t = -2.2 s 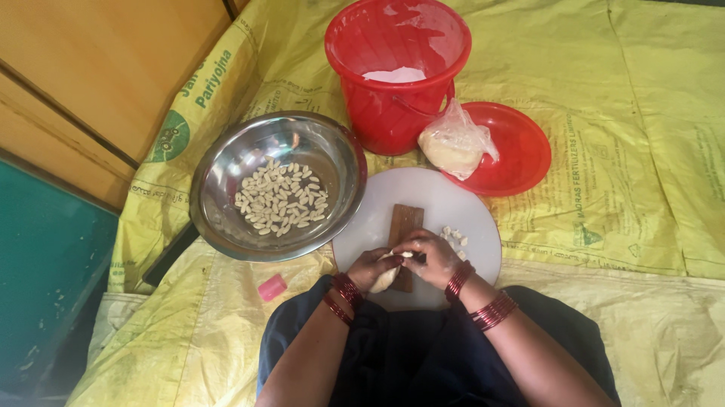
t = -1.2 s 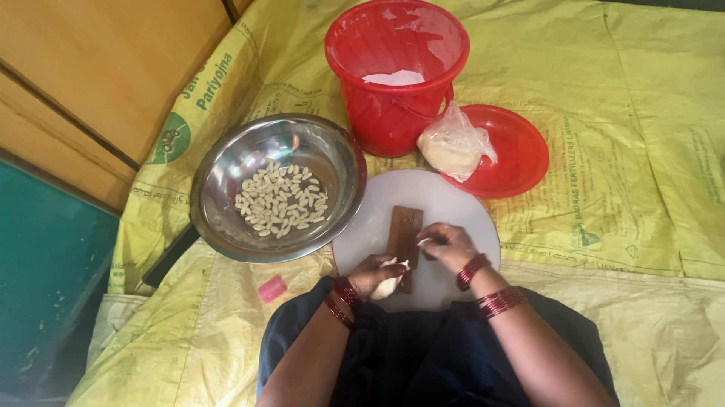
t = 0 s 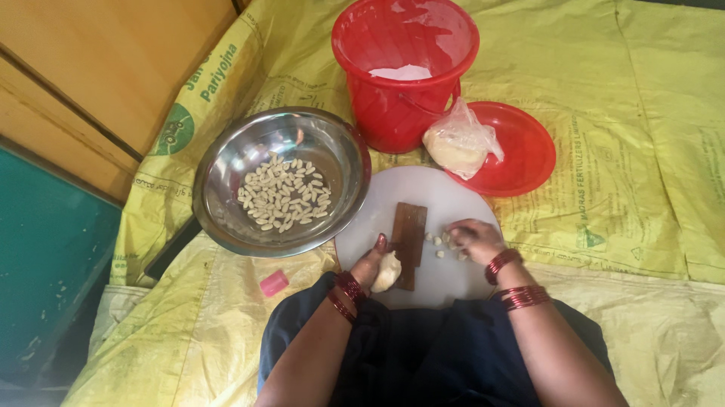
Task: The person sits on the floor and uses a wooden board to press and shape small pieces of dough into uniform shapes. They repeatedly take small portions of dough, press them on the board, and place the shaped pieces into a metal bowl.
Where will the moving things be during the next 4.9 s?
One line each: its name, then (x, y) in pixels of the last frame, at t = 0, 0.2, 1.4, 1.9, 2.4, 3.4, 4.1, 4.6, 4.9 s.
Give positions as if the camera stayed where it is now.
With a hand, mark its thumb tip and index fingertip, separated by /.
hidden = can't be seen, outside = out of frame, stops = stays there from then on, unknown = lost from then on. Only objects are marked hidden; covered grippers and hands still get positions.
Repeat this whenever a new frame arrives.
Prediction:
large dough lump: (386, 272) (386, 274) (391, 284) (387, 273) (389, 264) (397, 271) (393, 275) (397, 248) (391, 244)
small dough piece: hidden hidden hidden hidden hidden (413, 244) (415, 240) (449, 224) (456, 222)
left hand: (379, 234)/(403, 247) (374, 235)/(409, 245) (407, 265)/(415, 273) (391, 241)/(401, 255) (400, 260)/(398, 252) (405, 260)/(414, 261) (409, 269)/(414, 269) (399, 266)/(393, 238) (402, 283)/(425, 263)
right hand: (452, 231)/(449, 229) (404, 271)/(399, 244) (418, 246)/(417, 241) (456, 226)/(457, 219) (479, 233)/(479, 229) (415, 245)/(414, 240) (421, 242)/(422, 239) (453, 223)/(457, 217) (461, 220)/(460, 219)

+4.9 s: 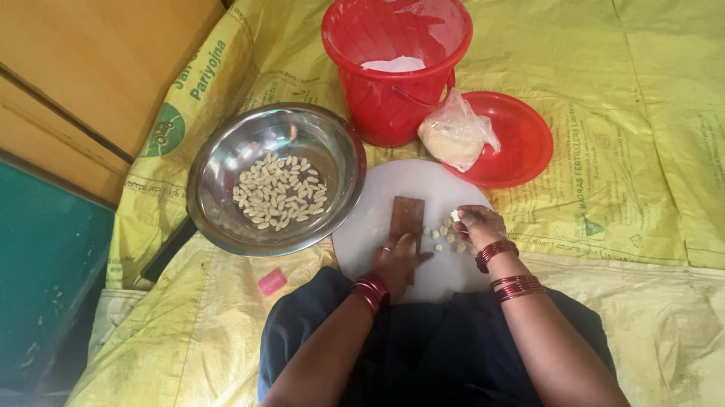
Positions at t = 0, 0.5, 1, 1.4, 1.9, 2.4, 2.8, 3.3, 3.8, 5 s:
small wooden board: (406, 234) (382, 228) stops
small dough piece: (455, 215) (420, 234) (393, 244) (370, 254) hidden hidden hidden (420, 251) stops
left hand: (401, 278)/(424, 256) (401, 245)/(399, 221) (320, 227)/(365, 210) (324, 230)/(372, 213) (335, 225)/(385, 214) (322, 230)/(366, 211) (323, 226)/(365, 211) (330, 223)/(376, 214) (311, 230)/(358, 206) (325, 229)/(371, 215)
right hand: (461, 213)/(459, 212) (424, 232)/(422, 229) (390, 279)/(366, 240) (397, 288)/(373, 243) (388, 290)/(367, 243) (376, 291)/(364, 256) (412, 240)/(412, 239) (423, 232)/(419, 229) (378, 284)/(356, 248) (389, 243)/(394, 237)

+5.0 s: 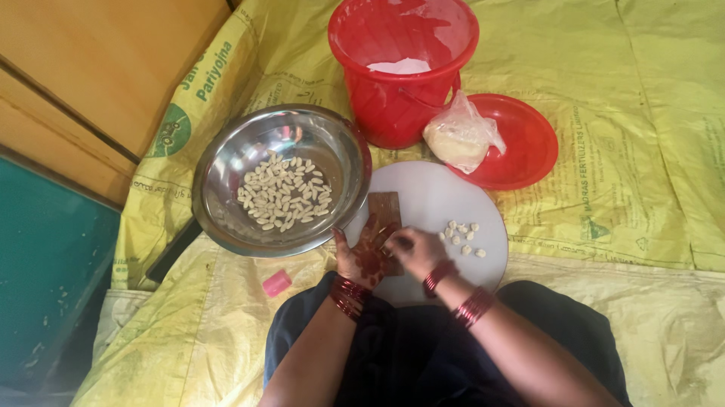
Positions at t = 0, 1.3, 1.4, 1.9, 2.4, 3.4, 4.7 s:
small dough piece: (387, 245) (426, 240) stops
small dough piece: hidden hidden hidden (368, 258) (390, 255) (430, 248) (430, 248)
left hand: (329, 231)/(374, 217) (336, 229)/(389, 218) (327, 229)/(379, 210) (318, 232)/(362, 214) (329, 229)/(374, 217) (324, 228)/(377, 213) (314, 231)/(359, 214)
right hand: (392, 245)/(397, 239) (389, 285)/(366, 243) (394, 295)/(365, 253) (397, 294)/(370, 249) (406, 253)/(407, 249) (379, 271)/(365, 265) (398, 287)/(369, 250)

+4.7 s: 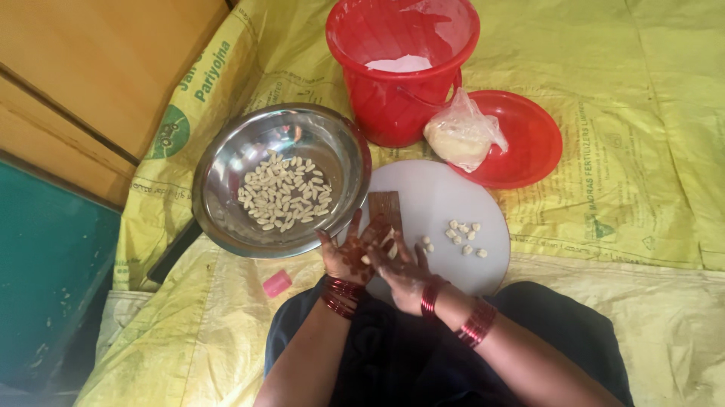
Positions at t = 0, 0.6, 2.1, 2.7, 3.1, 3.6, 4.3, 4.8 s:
small dough piece: (366, 259) hidden (434, 237) (434, 237) hidden hidden hidden hidden
left hand: (315, 232)/(360, 214) (329, 231)/(374, 220) (320, 233)/(366, 216) (328, 230)/(378, 218) (321, 230)/(368, 215) (322, 228)/(368, 215) (322, 230)/(374, 214) (326, 235)/(382, 217)
right hand: (399, 288)/(370, 251) (427, 233)/(423, 229) (387, 298)/(361, 258) (388, 283)/(367, 241) (401, 250)/(398, 242) (457, 239)/(454, 229) (371, 266)/(361, 255) (358, 300)/(357, 254)

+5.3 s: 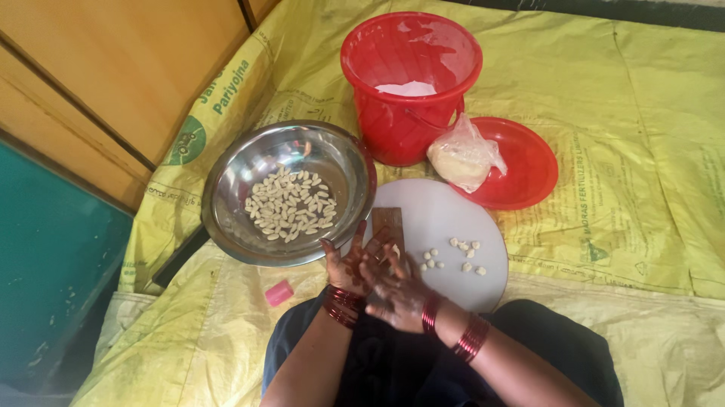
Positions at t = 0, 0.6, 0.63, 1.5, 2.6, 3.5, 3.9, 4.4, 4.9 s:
small dough piece: hidden hidden hidden hidden hidden hidden hidden (370, 267) (401, 256)
left hand: (321, 242)/(363, 222) (333, 238)/(388, 226) (331, 239)/(385, 225) (336, 238)/(389, 227) (321, 235)/(367, 223) (328, 240)/(376, 226) (320, 241)/(365, 223) (327, 240)/(374, 226) (338, 238)/(392, 227)
right hand: (367, 309)/(365, 260) (365, 301)/(368, 253) (364, 305)/(364, 255) (367, 293)/(366, 253) (474, 262)/(469, 255) (385, 301)/(369, 258) (395, 308)/(366, 263) (396, 301)/(373, 252) (381, 296)/(365, 254)

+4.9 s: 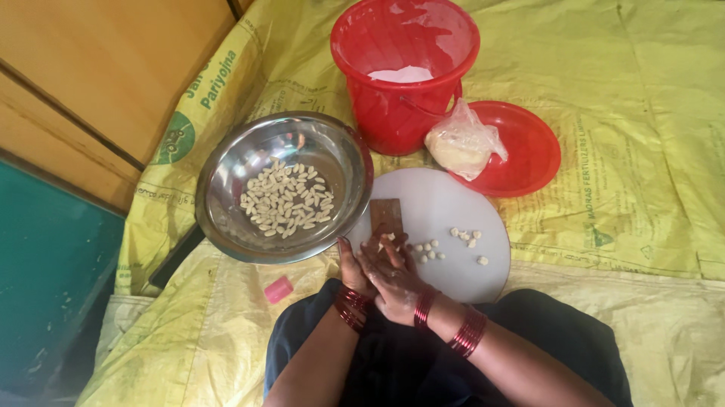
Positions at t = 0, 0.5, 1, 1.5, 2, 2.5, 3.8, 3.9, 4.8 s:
small dough piece: (397, 250) (422, 239) (419, 238) (419, 238) (419, 238) (419, 238) hidden hidden hidden
small dough piece: hidden hidden hidden (380, 250) hidden hidden (434, 231) (435, 229) hidden
left hand: (332, 235)/(388, 222) (324, 233)/(370, 218) stops
right hand: (379, 292)/(361, 250) (423, 241)/(417, 234) (451, 244)/(439, 226) (380, 250)/(380, 241) (385, 289)/(358, 247) (383, 302)/(357, 256) (435, 239)/(430, 227) (439, 241)/(431, 225) (400, 244)/(397, 237)

